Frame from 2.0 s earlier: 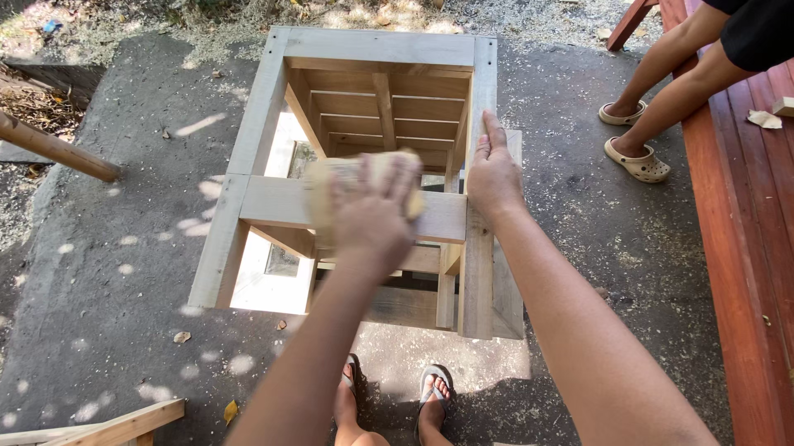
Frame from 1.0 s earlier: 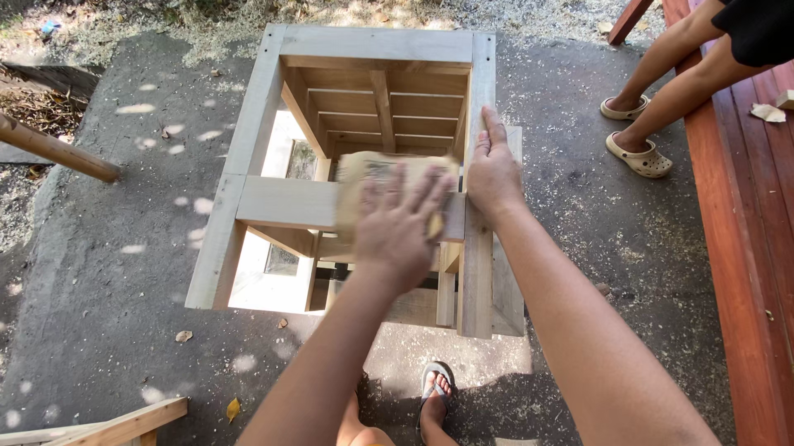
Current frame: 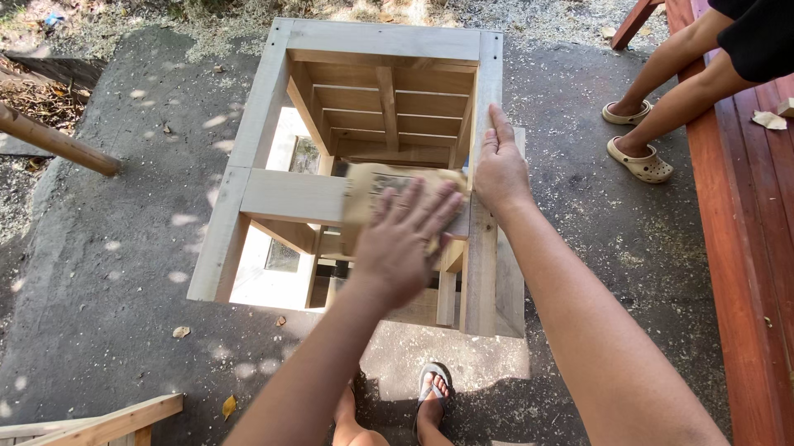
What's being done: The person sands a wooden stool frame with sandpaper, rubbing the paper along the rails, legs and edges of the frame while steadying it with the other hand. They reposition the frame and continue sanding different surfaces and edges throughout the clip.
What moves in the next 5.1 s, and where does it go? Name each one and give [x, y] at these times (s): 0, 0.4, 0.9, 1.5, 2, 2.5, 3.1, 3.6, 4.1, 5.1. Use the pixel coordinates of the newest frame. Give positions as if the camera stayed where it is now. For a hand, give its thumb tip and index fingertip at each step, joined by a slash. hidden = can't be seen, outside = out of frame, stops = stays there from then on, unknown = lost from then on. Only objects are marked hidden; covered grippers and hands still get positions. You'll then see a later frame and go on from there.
wooden stool frame: [367, 167] [365, 167] [368, 168] [368, 172] [364, 173] [362, 172] [358, 172] [374, 180] [409, 203] [421, 211]
sheet of sandpaper: [399, 208] [396, 202] [373, 196] [239, 181] [322, 213] [373, 208] [395, 213] [340, 160] [435, 177] [376, 235]
left hand: [447, 231]/[456, 190] [437, 216]/[444, 185] [427, 209]/[427, 174] [307, 180]/[289, 144] [380, 208]/[383, 172] [435, 223]/[442, 180] [449, 231]/[455, 180] [335, 151]/[350, 157] [313, 159]/[302, 130] [310, 154]/[302, 128]
right hand: [491, 133]/[492, 107] [488, 131]/[491, 103] [490, 135]/[492, 109] [489, 136]/[491, 109] [490, 142]/[492, 117] [486, 137]/[490, 109] [482, 134]/[486, 108] [406, 188]/[425, 128] [422, 193]/[417, 196] [379, 258]/[370, 256]

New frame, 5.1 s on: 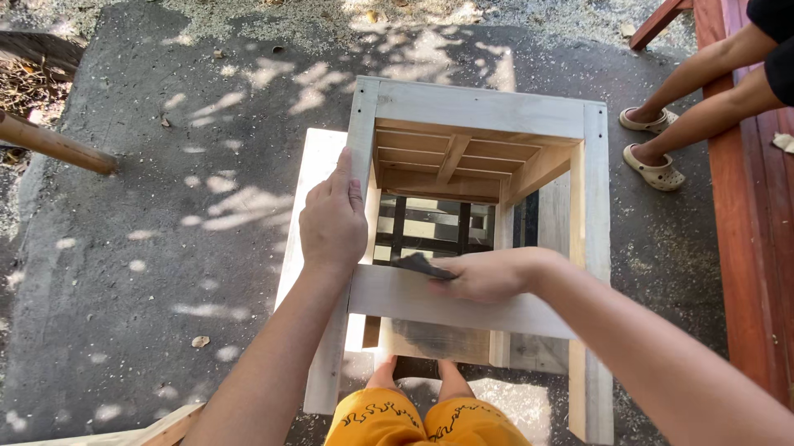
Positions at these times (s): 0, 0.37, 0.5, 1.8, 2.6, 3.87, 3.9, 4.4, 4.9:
wooden stool frame: [469, 242] [464, 233] [461, 231] [472, 224] stops
sheet of sandpaper: [424, 266] [444, 261] [384, 258] [486, 261] [487, 258] [393, 267] [406, 269] [411, 266] [416, 256]
left hand: [356, 182]/[344, 152] [350, 176]/[338, 143] [346, 174]/[337, 142] [350, 182]/[338, 149] [348, 188]/[337, 154] [366, 187]/[327, 151] [365, 189]/[328, 150] [367, 186]/[346, 132] [369, 185]/[341, 132]
right hand: [433, 294]/[416, 285] [440, 293]/[411, 256] [397, 280]/[384, 248] [481, 277]/[481, 277] [485, 275]/[491, 289] [416, 285]/[381, 253] [422, 286]/[388, 255] [425, 283]/[390, 255] [425, 271]/[439, 283]

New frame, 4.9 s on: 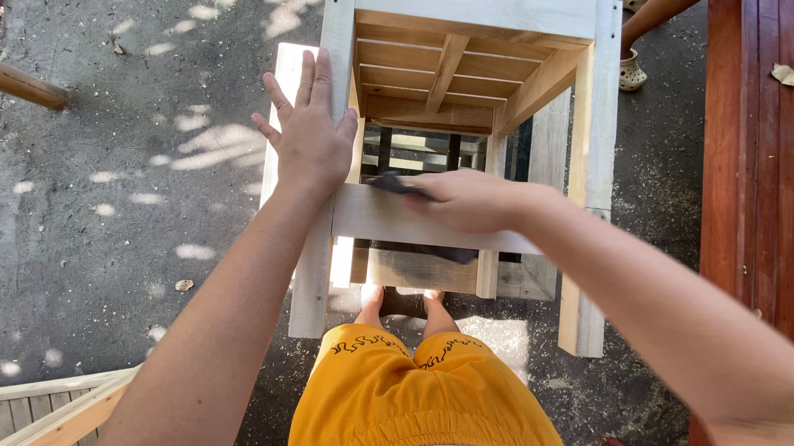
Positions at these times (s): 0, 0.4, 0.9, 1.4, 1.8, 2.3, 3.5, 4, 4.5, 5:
sheet of sandpaper: [403, 188] [395, 187] [426, 199] [479, 206] [496, 195] [483, 189] [403, 183] [407, 185] [435, 197] [495, 216]
right hand: [413, 203]/[427, 217] [403, 203]/[400, 197] [416, 211]/[374, 179] [480, 219]/[444, 185] [488, 210]/[488, 218] [471, 203]/[491, 231] [410, 181]/[427, 206] [409, 182]/[421, 211] [443, 212]/[458, 227] [489, 232]/[455, 194]

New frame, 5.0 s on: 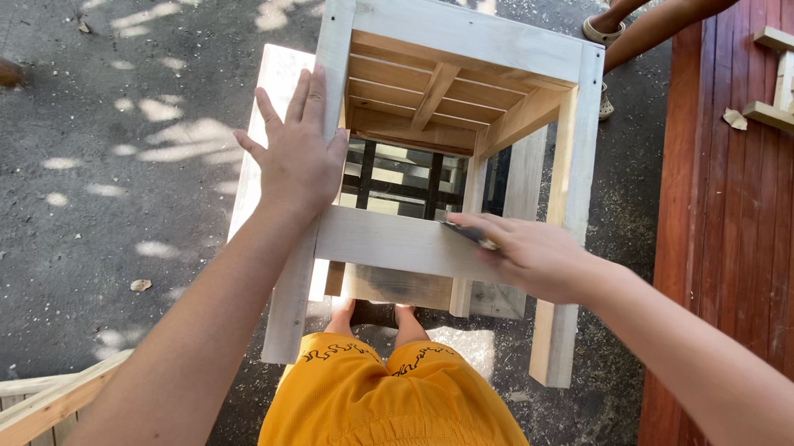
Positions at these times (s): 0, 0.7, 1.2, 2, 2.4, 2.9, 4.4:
wooden stool frame: [440, 180] [409, 170] [386, 174] [389, 190] [393, 196] [401, 200] [419, 194]
sheet of sandpaper: [471, 234] [672, 87] [509, 136] [548, 140] [473, 89] [408, 80] [462, 88]
left hand: [343, 134]/[316, 66] [346, 115]/[336, 55] [439, 114]/[444, 61] [446, 97]/[458, 60] [349, 79]/[344, 34] [349, 56]/[338, 15] [355, 55]/[335, 16]
right hand: [465, 250]/[434, 210] [622, 149]/[666, 93] [484, 162]/[503, 121] [497, 150]/[512, 107] [419, 115]/[419, 71] [387, 120]/[358, 75] [449, 130]/[439, 66]

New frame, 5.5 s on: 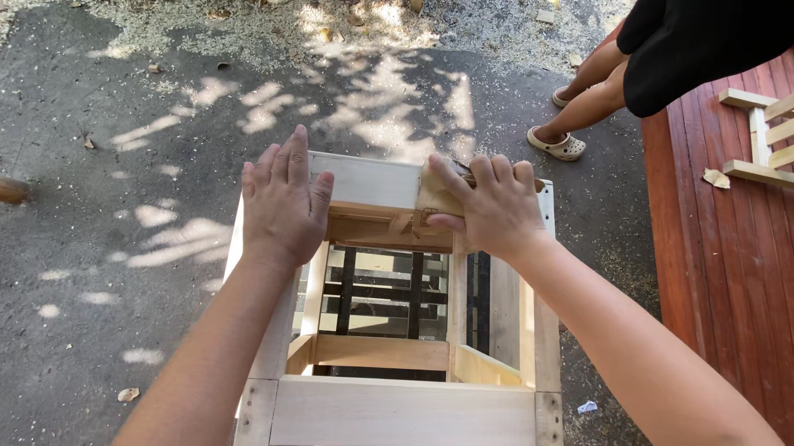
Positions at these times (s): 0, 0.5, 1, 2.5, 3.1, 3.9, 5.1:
sheet of sandpaper: [453, 195] [454, 189] [437, 186] [453, 190] [386, 178] [393, 175] [355, 160]
left hand: [327, 174]/[295, 129] [328, 175]/[294, 128] [326, 174]/[287, 129] [332, 179]/[290, 126] [331, 178]/[284, 125] [325, 177]/[276, 124] [315, 170]/[275, 123]
right hand: [428, 221]/[430, 157] [414, 218]/[412, 160] [404, 210]/[396, 158] [421, 221]/[409, 166] [359, 215]/[345, 166] [358, 206]/[343, 155] [314, 201]/[299, 152]

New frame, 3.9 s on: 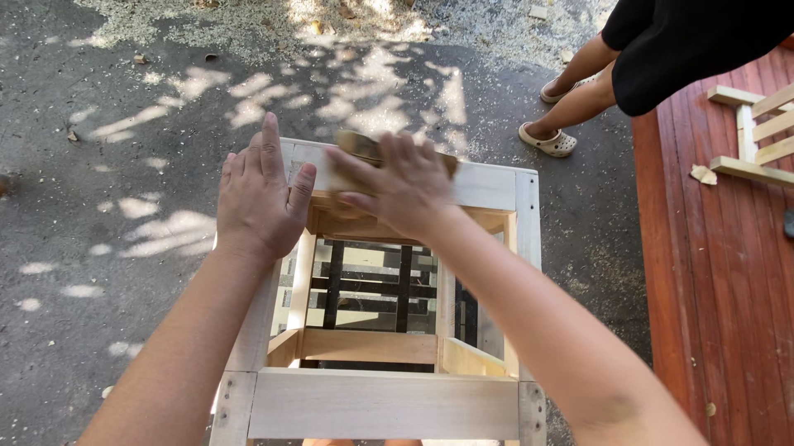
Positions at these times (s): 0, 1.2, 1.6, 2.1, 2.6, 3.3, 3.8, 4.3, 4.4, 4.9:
wooden stool frame: [382, 291] [378, 284] [367, 286] [354, 284] [352, 287] [349, 293] [344, 287] stops
sheet of sandpaper: [382, 168] [344, 153] [498, 240] [482, 240] [486, 179] [488, 305] [495, 270] [493, 277] [492, 269] [497, 252]
left hand: [312, 169]/[263, 115] [302, 162]/[261, 115] [400, 189]/[379, 137] [429, 198]/[404, 143] [438, 190]/[406, 155] [440, 188]/[407, 160] [439, 187]/[407, 155] [440, 185]/[408, 152] stops
right hand: [346, 199]/[331, 147] [302, 194]/[287, 145] [501, 206]/[527, 194] [495, 207]/[506, 195] [480, 166]/[511, 157] [476, 255]/[517, 229] [492, 244]/[518, 236] [480, 255]/[516, 243] [480, 247]/[521, 233] [485, 233]/[519, 233]

